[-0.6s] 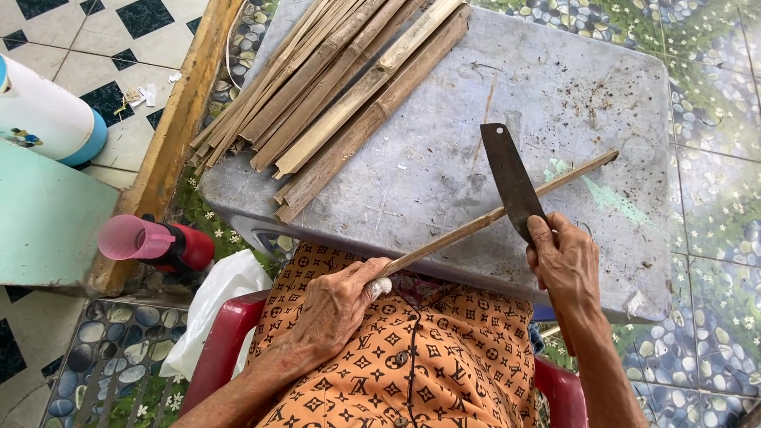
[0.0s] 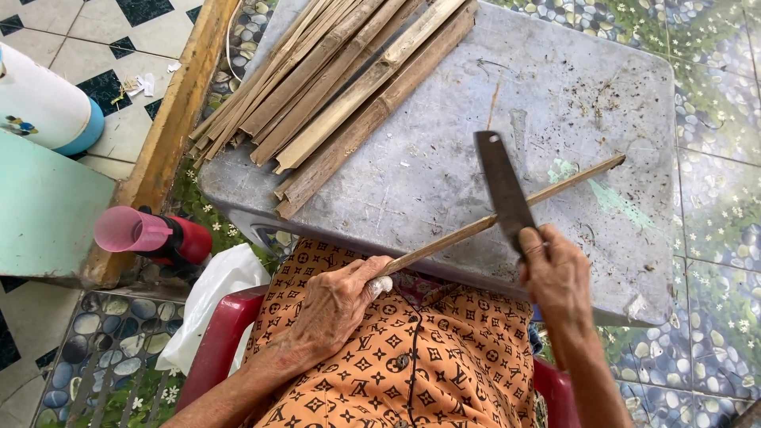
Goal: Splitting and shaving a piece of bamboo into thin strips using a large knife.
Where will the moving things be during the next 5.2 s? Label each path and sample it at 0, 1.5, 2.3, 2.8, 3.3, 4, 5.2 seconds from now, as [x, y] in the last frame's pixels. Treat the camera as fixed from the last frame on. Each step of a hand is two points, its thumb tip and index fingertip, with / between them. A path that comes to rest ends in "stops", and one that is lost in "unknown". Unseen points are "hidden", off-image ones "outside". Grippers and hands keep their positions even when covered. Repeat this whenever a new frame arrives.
large dark-bladed knife: [515, 215] [541, 215] [519, 224] [478, 239] [579, 202] [516, 216] [642, 249]
thin bamboo strip: [490, 221] [500, 222] [493, 225] [501, 220] [492, 219] [486, 225] [450, 243]
left hand: [376, 285]/[386, 253] [391, 279]/[394, 247] [391, 283]/[395, 253] [386, 279]/[395, 264] [385, 277]/[391, 257] [372, 281]/[383, 255] [361, 266]/[369, 266]
right hand: [527, 239]/[519, 237] [554, 237]/[553, 233] [534, 254]/[529, 251] [490, 257]/[487, 272] [585, 220]/[580, 218] [490, 244]/[522, 207] [649, 274]/[641, 260]

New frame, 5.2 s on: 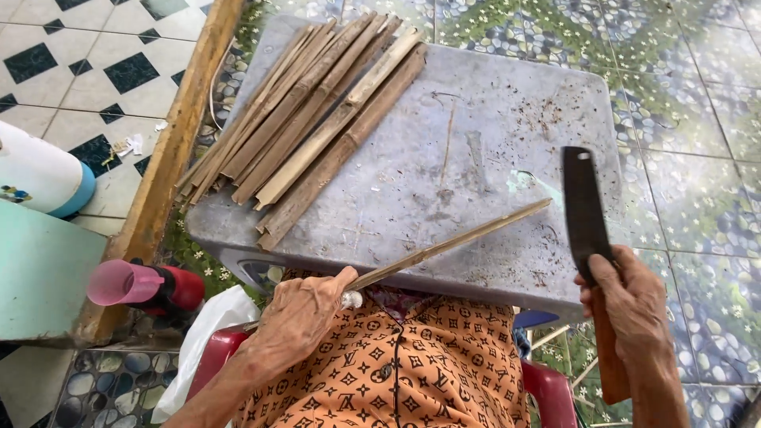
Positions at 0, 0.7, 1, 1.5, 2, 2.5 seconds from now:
large dark-bladed knife: [589, 240] [576, 215] [537, 229] [526, 236] [531, 235] [533, 228]
left hand: [339, 287]/[347, 286] [343, 301]/[345, 300] [338, 297]/[342, 304] [339, 299]/[340, 309] [344, 301]/[339, 307] [344, 302]/[349, 298]
right hand: [597, 262]/[591, 250] [573, 221]/[590, 183] [535, 238]/[551, 199] [526, 249]/[542, 209] [528, 243]/[544, 208] [528, 238]/[545, 208]

